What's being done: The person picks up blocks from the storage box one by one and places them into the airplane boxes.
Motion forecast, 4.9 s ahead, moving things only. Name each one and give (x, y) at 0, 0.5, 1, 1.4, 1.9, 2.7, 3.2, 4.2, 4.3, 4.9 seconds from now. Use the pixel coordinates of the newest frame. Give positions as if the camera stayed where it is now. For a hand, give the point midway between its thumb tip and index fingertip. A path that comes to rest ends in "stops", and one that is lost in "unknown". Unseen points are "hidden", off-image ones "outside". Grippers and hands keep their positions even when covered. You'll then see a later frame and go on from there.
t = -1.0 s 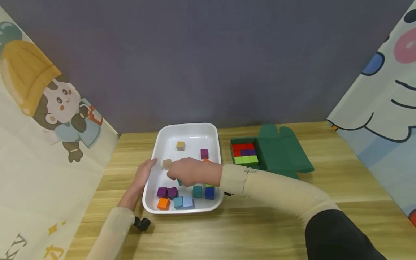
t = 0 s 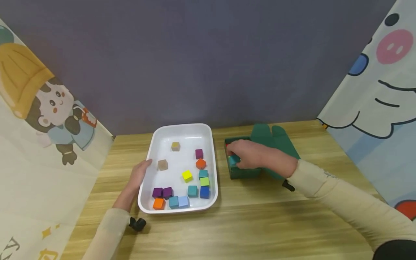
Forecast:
teal cube: (174, 202) (174, 202) (174, 202) (174, 202) (174, 202) (174, 202) (174, 202) (172, 205) (172, 204) (216, 171)
right hand: (235, 164) (235, 163) (232, 162) (232, 162) (231, 163) (212, 173) (179, 203) (173, 208) (174, 207) (216, 176)

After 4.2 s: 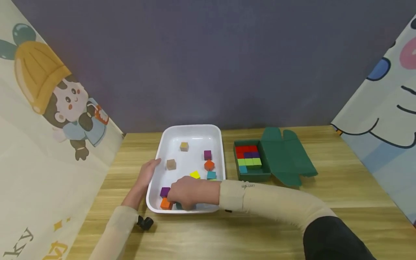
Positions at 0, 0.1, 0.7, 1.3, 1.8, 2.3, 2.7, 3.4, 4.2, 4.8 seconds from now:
teal cube: (179, 206) (179, 205) (225, 174) (250, 164) (251, 166) stops
right hand: (181, 209) (181, 208) (225, 179) (250, 166) (253, 166) (253, 167) (253, 167) (252, 168) (208, 184) (200, 194)

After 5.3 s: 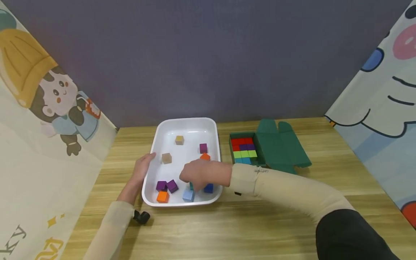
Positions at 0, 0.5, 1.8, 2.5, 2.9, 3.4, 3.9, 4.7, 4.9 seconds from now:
teal cube: (192, 186) (216, 175) (253, 157) (253, 160) stops
left hand: (155, 155) (155, 155) (155, 154) (155, 155) (155, 155) (155, 154) (156, 155) (156, 145) (156, 145)
right hand: (194, 188) (215, 181) (257, 158) (260, 158) (260, 157) (251, 161) (207, 163) (177, 143) (179, 144)

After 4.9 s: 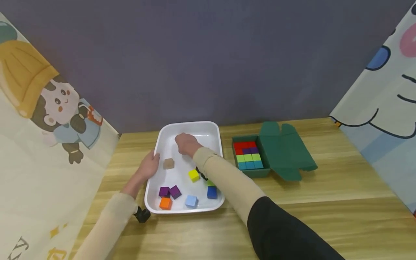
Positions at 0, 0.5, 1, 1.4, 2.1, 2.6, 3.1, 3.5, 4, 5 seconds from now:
plain wooden cube: (181, 140) (181, 138) (228, 134) (239, 141) stops
yellow cube: (194, 175) (194, 175) (194, 175) (194, 175) (194, 175) (194, 175) (194, 175) (194, 175) (193, 178) (248, 143)
right hand: (181, 148) (184, 143) (226, 136) (240, 143) (238, 145) (239, 146) (203, 168) (191, 179) (193, 180) (248, 144)

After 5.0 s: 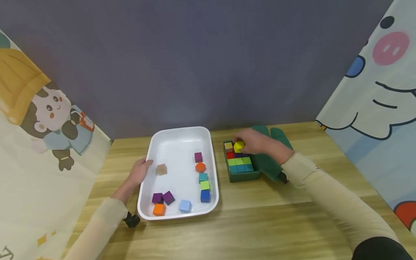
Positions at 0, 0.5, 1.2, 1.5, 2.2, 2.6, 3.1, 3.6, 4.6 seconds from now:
plain wooden cube: (161, 169) (161, 169) (161, 169) (161, 169) (161, 169) (161, 169) (160, 169) (175, 159) (247, 139)
right hand: (239, 147) (236, 142) (238, 147) (237, 149) (181, 161) (161, 170) (159, 169) (175, 161) (247, 140)

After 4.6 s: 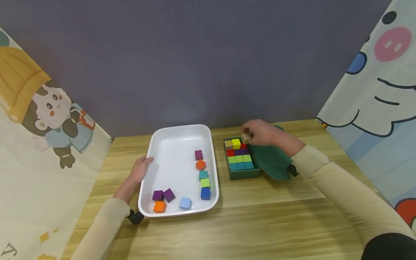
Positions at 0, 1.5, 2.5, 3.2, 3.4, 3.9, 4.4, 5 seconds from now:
purple cube: (198, 155) (198, 155) (198, 155) (198, 155) (198, 155) hidden hidden (229, 140)
right hand: (246, 138) (243, 143) (240, 145) (198, 157) (198, 156) (198, 156) (198, 149) (230, 145)

